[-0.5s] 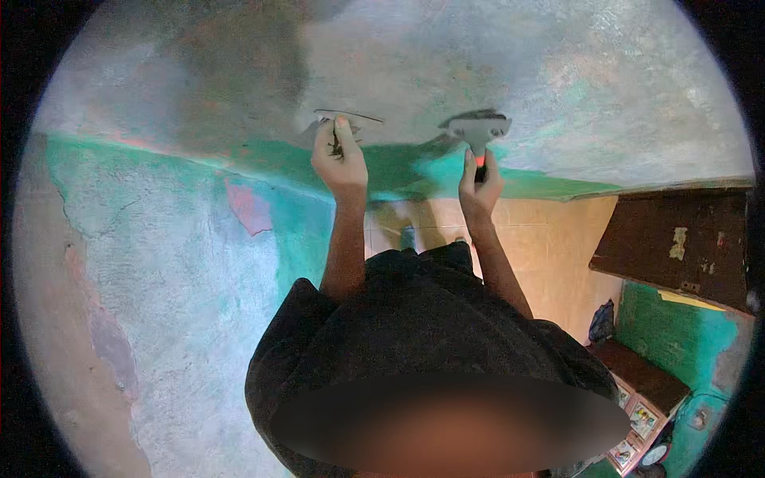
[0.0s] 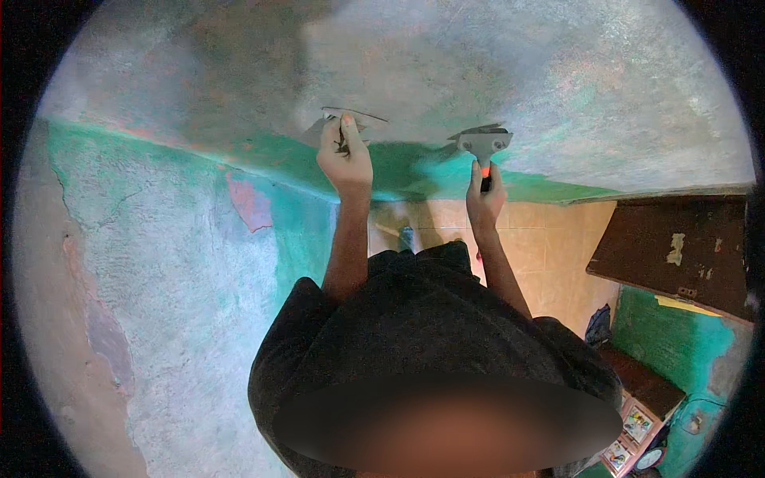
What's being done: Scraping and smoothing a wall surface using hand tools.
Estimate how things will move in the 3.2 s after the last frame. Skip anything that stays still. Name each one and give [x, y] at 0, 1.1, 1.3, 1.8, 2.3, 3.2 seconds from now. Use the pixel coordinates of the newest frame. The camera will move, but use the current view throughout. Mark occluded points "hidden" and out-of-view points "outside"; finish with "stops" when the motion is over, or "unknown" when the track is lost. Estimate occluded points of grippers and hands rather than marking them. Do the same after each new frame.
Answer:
metal scraper with orange and black handle: [484, 148] [490, 133] [483, 158] [473, 153] stops

